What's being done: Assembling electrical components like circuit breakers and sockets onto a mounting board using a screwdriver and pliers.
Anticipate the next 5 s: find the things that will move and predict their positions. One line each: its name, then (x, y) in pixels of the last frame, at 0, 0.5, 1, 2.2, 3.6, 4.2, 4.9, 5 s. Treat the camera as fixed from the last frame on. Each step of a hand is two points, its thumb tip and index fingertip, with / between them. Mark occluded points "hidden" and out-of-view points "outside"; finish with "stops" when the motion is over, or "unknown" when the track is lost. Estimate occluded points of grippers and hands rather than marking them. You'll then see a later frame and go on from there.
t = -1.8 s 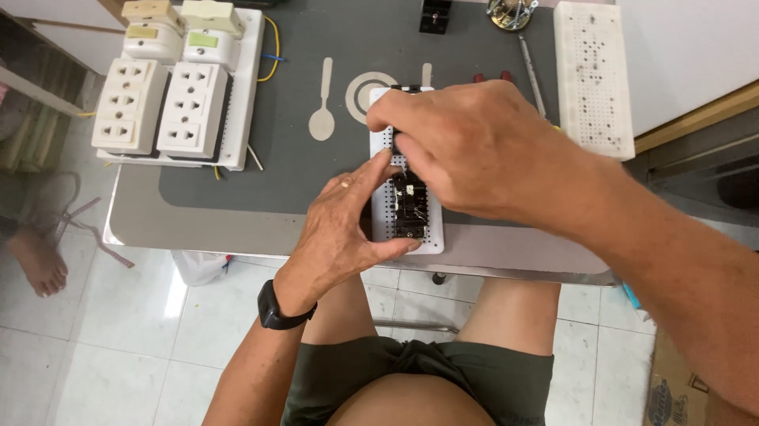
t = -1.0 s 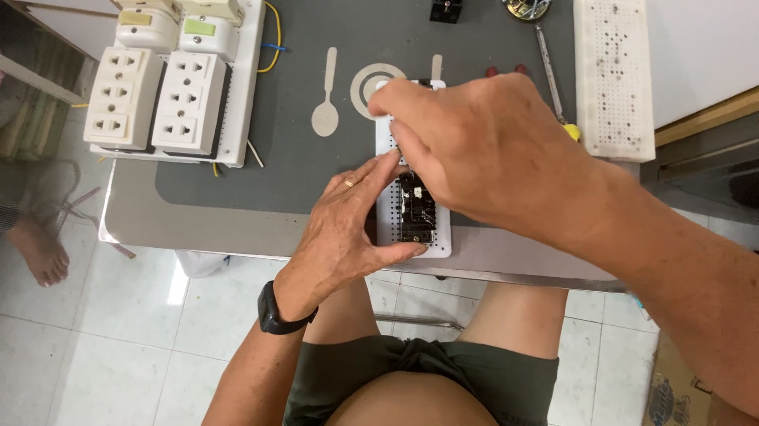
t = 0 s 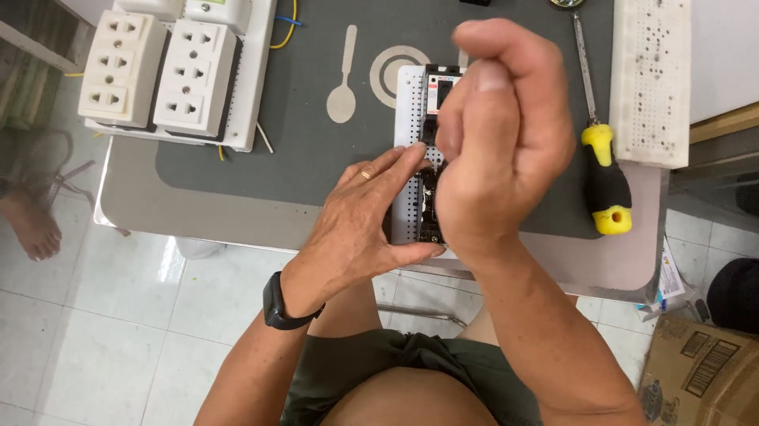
black precision screwdriver with blue cap: (436, 140) hidden hidden (419, 136) (492, 175) (508, 163) (494, 249) (495, 252)
black circuit breaker without label: (432, 207) (441, 209) (440, 222) (431, 223) (444, 209) stops
left hand: (439, 252)/(418, 149) (443, 251)/(428, 150) (467, 244)/(437, 169) (465, 251)/(445, 170) (442, 255)/(432, 149) (445, 257)/(428, 148) (443, 256)/(433, 153) (442, 255)/(433, 152)
right hand: (481, 71)/(448, 45) (517, 48)/(473, 101) (484, 82)/(440, 136) (384, 88)/(402, 41) (498, 140)/(447, 125) (512, 128)/(478, 111) (497, 217)/(485, 220) (507, 219)/(482, 225)

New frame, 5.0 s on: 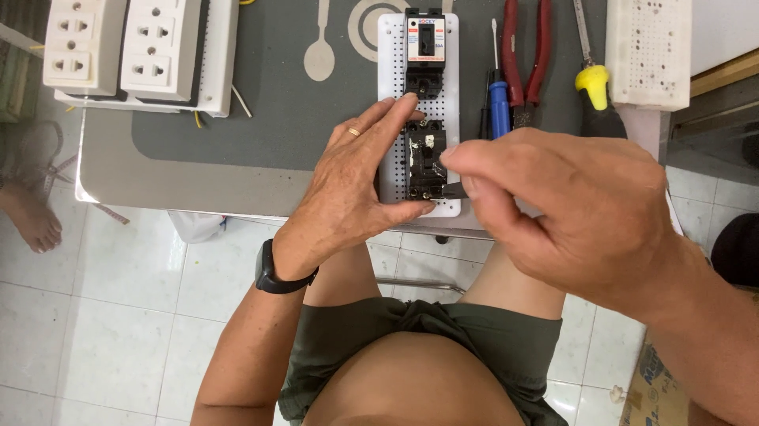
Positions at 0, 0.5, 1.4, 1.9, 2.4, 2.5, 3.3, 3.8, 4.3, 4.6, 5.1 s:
black precision screwdriver with blue cap: (472, 189) (494, 187) (521, 184) (528, 177) (507, 190) (506, 191) (515, 187) (578, 193) (558, 92) (500, 105) hidden
black circuit breaker without label: (426, 159) (426, 145) (420, 152) (412, 148) outside outside outside stops
black circuit breaker with white label: (425, 50) (425, 50) (425, 50) (425, 50) (425, 50) (425, 50) (425, 50) (429, 95) (419, 146) (418, 145) (414, 142)
white perforated mounting board: (419, 114) (419, 114) (419, 114) (419, 114) (419, 114) (419, 114) (419, 114) (428, 159) (420, 180) (416, 176) (410, 191)
left hand: (428, 210)/(410, 97) (435, 204)/(412, 97) (433, 196)/(423, 110) (429, 196)/(414, 94) outside outside outside (426, 151)/(427, 20) (426, 186)/(407, 83) (427, 183)/(400, 85) (417, 191)/(387, 77)
right hand: (484, 154)/(457, 160) (450, 186)/(415, 177) (549, 180)/(545, 159) (564, 184)/(555, 166) (538, 198)/(524, 181) (535, 199)/(522, 181) (542, 196)/(532, 169) (614, 182)/(625, 146) (600, 71)/(605, 21) (546, 91)/(516, 75) (409, 50)/(418, 47)

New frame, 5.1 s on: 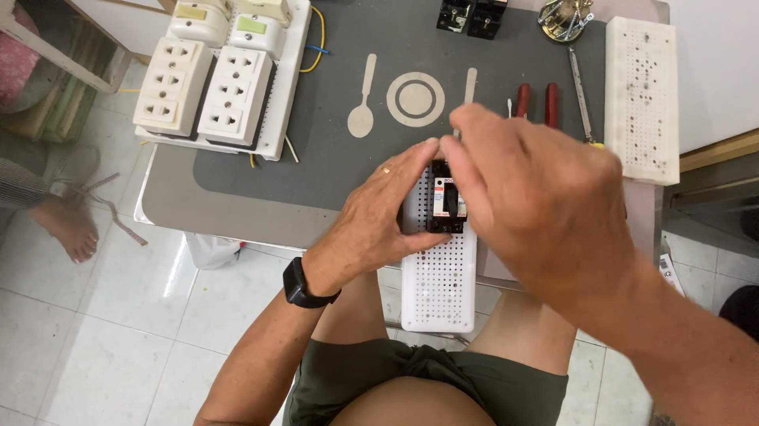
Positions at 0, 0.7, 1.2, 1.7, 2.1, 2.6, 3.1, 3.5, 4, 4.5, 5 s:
black precision screwdriver with blue cap: hidden hidden hidden hidden (479, 103) (460, 109) (470, 116) (478, 122) (483, 129) stops
left hand: (445, 240)/(431, 145) (454, 237)/(439, 135) (466, 222)/(459, 142) (477, 230)/(465, 134) (470, 240)/(456, 139) (470, 242)/(460, 140) (470, 237)/(458, 160) (472, 244)/(459, 139) (475, 241)/(467, 147) (457, 246)/(463, 136) (454, 242)/(458, 135)
right hand: (458, 130)/(467, 129) (478, 119)/(455, 116) (504, 93)/(484, 51) (547, 70)/(533, 18) (458, 75)/(482, 50) (462, 101)/(464, 91) (473, 111)/(466, 105) (475, 107)/(462, 92) (486, 113)/(451, 84) (464, 113)/(466, 101) (495, 122)/(464, 94)

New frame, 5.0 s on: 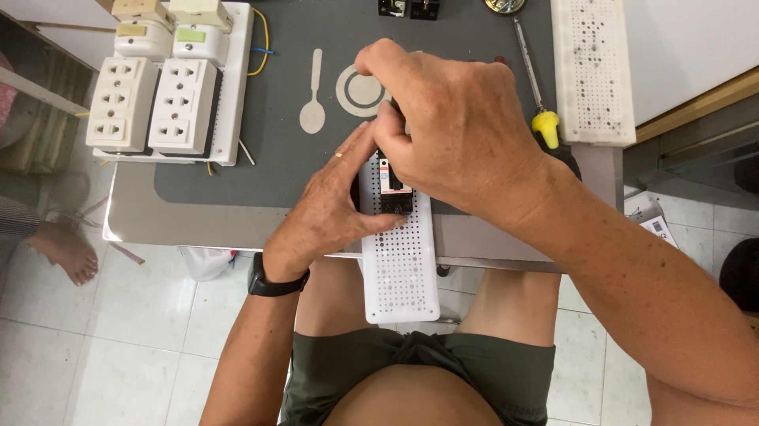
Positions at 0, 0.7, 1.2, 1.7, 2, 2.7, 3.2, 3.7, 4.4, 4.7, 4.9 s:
black precision screwdriver with blue cap: (396, 109) (393, 111) (404, 100) (410, 105) (408, 107) (400, 112) (425, 117) (437, 176) (415, 186) (407, 188) (402, 190)
left hand: (403, 224)/(391, 117) (402, 223)/(386, 119) (403, 225)/(385, 121) (406, 227)/(384, 121) (404, 227)/(382, 125) (404, 227)/(382, 127) (406, 227)/(389, 127) (403, 226)/(390, 131) (401, 221)/(398, 139) (394, 213)/(378, 182) (400, 220)/(391, 131)
right hand: (410, 100)/(373, 76) (379, 98)/(367, 76) (413, 100)/(362, 66) (390, 90)/(379, 75) (394, 97)/(378, 80) (397, 110)/(361, 77) (424, 96)/(381, 75) (427, 153)/(415, 128) (392, 166)/(363, 163) (346, 183)/(313, 170) (400, 170)/(374, 148)

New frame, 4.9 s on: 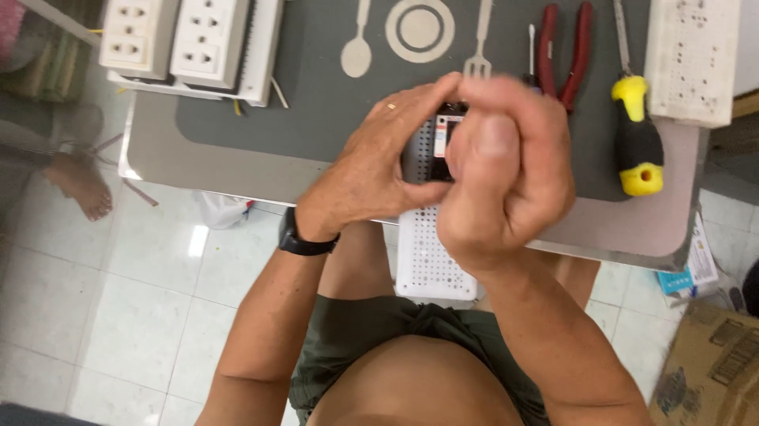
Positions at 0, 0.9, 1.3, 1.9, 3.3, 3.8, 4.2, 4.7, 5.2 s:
black precision screwdriver with blue cap: (480, 150) (451, 156) (442, 137) hidden hidden hidden (460, 163) (480, 140) (466, 173)
left hand: (448, 188)/(456, 81) (461, 175)/(455, 87) (452, 170)/(437, 132) (456, 183)/(459, 86) (457, 188)/(456, 89) (460, 187)/(461, 89) (446, 181)/(458, 87) (457, 191)/(454, 88) (454, 191)/(451, 85)
right hand: (493, 122)/(456, 93) (418, 146)/(387, 136) (406, 127)/(369, 113) (446, 132)/(434, 112) (468, 131)/(426, 121) (462, 140)/(437, 112) (439, 148)/(436, 121) (463, 108)/(461, 94) (482, 127)/(438, 126)

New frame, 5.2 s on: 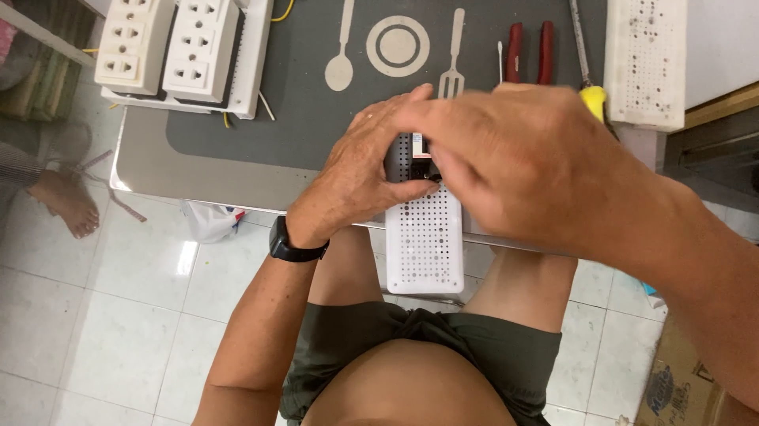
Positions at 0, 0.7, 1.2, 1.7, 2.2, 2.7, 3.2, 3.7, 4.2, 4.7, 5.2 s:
black precision screwdriver with blue cap: (439, 169) (456, 165) (469, 162) (467, 153) (473, 158) (540, 171) (532, 189) (520, 197) stops
black circuit breaker with white label: (425, 148) (423, 153) (426, 147) (427, 145) (431, 145) (425, 132) (398, 80) outside outside outside hidden
white perforated mounting board: (423, 199) (423, 199) (423, 199) (423, 199) (423, 199) (446, 189) stops
left hand: (435, 191)/(426, 92) (432, 180)/(425, 86) (437, 187)/(427, 90) (436, 189)/(434, 105) (438, 184)/(435, 97) (432, 180)/(420, 76) (414, 128)/(394, 24) outside outside outside outside
right hand: (451, 127)/(411, 126) (455, 132)/(402, 131) (460, 126)/(400, 126) (446, 127)/(400, 116) (462, 135)/(410, 110) (563, 158)/(562, 134) (561, 190)/(562, 169) (548, 199)/(545, 183) (541, 198)/(534, 186) stops

